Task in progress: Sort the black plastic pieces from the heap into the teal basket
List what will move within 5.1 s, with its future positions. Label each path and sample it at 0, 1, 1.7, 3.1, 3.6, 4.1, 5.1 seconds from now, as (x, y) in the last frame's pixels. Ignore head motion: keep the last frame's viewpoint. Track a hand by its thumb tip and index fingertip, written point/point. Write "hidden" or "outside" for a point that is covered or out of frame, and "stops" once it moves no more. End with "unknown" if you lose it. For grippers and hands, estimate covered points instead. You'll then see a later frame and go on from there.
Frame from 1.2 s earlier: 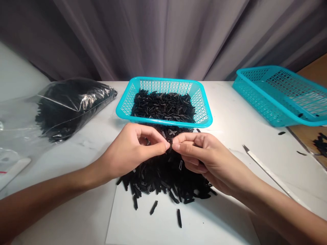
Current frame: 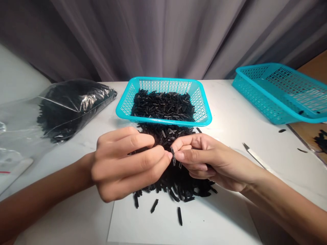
small black plastic piece: (173, 157) (174, 159) (172, 157) (238, 143) hidden hidden hidden
right hand: (174, 158)/(176, 158) (173, 157)/(179, 161) (172, 155)/(175, 159) (249, 144)/(257, 152) outside (286, 139)/(273, 145) (226, 159)/(207, 160)

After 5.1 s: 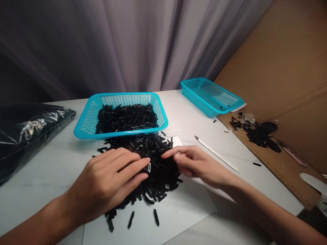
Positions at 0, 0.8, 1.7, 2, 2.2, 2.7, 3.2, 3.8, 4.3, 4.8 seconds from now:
left hand: (141, 171)/(149, 163) (140, 158)/(137, 155) (139, 160)/(136, 159) (138, 160)/(138, 158) (139, 161)/(137, 159) (139, 161)/(136, 160) (132, 147)/(130, 148) (149, 166)/(153, 162) (144, 157)/(142, 158) (142, 159)/(142, 155)
right hand: (175, 152)/(168, 158) (143, 152)/(146, 157) (144, 154)/(148, 163) (145, 153)/(149, 164) (146, 153)/(149, 164) (145, 154)/(149, 166) (146, 152)/(146, 163) (150, 139)/(140, 149) (140, 153)/(144, 167) (145, 147)/(156, 168)

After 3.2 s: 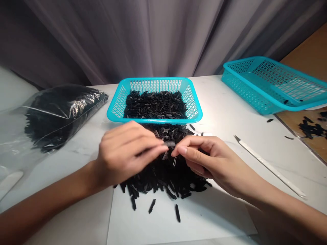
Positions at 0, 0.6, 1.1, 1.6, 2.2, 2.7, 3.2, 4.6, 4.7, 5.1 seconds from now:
handful of black plastic pieces: hidden (195, 167) (191, 169) (195, 164) (202, 150) (202, 150) (200, 151) (211, 119) (211, 102) (187, 141)
small black plastic piece: hidden hidden (169, 149) (173, 150) (172, 147) (171, 148) (171, 150) (159, 143) (158, 142) (154, 143)
left hand: (160, 137)/(159, 138) (177, 161)/(182, 158) (173, 150)/(171, 151) (171, 152)/(172, 147) (167, 150)/(166, 146) (165, 149)/(166, 148) (166, 150)/(167, 149) (162, 144)/(157, 142) (161, 143)/(155, 140) (152, 140)/(155, 144)
right hand: (177, 146)/(175, 158) (181, 131)/(169, 140) (170, 145)/(174, 161) (176, 139)/(188, 166) (175, 143)/(174, 150) (175, 145)/(173, 149) (173, 148)/(173, 151) (178, 118)/(182, 116) (178, 107)/(181, 101) (157, 151)/(158, 147)

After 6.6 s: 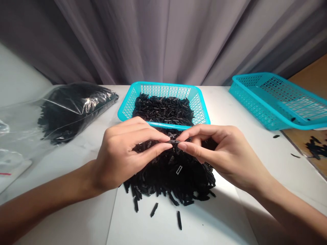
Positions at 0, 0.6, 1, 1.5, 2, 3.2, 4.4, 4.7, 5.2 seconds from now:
handful of black plastic pieces: (209, 144) (199, 116) (176, 147) (193, 136) (197, 140) (202, 138) (198, 145) (190, 150) (187, 149)
small black plastic piece: hidden hidden hidden (166, 135) (172, 137) (170, 135) hidden hidden hidden
left hand: (170, 143)/(167, 141) (168, 138)/(172, 125) (167, 143)/(169, 145) (162, 138)/(166, 142) (167, 137)/(167, 137) (166, 139)/(163, 135) (152, 113)/(155, 109) (173, 142)/(175, 134) (172, 145)/(177, 145)
right hand: (176, 145)/(177, 145) (184, 84)/(170, 102) (166, 117)/(162, 151) (166, 131)/(165, 138) (166, 140)/(168, 142) (173, 139)/(173, 144) (178, 125)/(171, 136) (183, 115)/(162, 133) (174, 125)/(173, 145)

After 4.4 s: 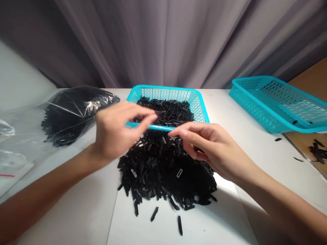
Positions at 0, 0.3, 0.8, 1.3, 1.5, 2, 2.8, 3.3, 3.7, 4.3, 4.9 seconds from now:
handful of black plastic pieces: (198, 148) (190, 154) (187, 153) (200, 140) (201, 140) (203, 140) (202, 125) (186, 156) (193, 155) (196, 154) (200, 154)
small black plastic piece: hidden hidden (176, 148) (171, 138) (171, 138) (172, 137) hidden hidden hidden hidden hidden
left hand: (153, 116)/(155, 113) (173, 146)/(175, 138) (172, 148)/(177, 148) (166, 138)/(168, 138) (168, 139)/(167, 137) (167, 138)/(166, 138) (162, 129)/(165, 119) (172, 151)/(177, 149) (166, 139)/(168, 142) (166, 134)/(163, 141) (166, 134)/(167, 144)
right hand: (178, 128)/(171, 139) (183, 118)/(162, 136) (174, 129)/(173, 149) (173, 136)/(172, 140) (173, 135)/(173, 140) (174, 136)/(177, 145) (187, 110)/(181, 116) (178, 122)/(162, 148) (171, 130)/(166, 142) (172, 135)/(179, 146) (173, 137)/(184, 149)

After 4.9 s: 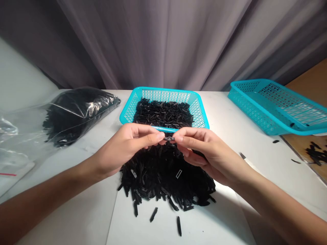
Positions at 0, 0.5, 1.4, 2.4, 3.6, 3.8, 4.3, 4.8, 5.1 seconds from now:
handful of black plastic pieces: (198, 154) (196, 155) (197, 156) (191, 150) hidden hidden hidden hidden hidden
left hand: (166, 134)/(167, 144) (165, 136)/(168, 148) (166, 137)/(166, 150) (159, 120)/(160, 111) (162, 140)/(164, 140) (164, 140)/(163, 138) (166, 139)/(164, 137) (166, 139)/(165, 138) (164, 136)/(165, 137)
right hand: (173, 138)/(183, 149) (172, 141)/(178, 150) (172, 141)/(176, 150) (183, 116)/(164, 133) (166, 139)/(166, 141) (168, 138)/(168, 141) (171, 137)/(173, 141) (173, 136)/(174, 142) (173, 135)/(173, 141)

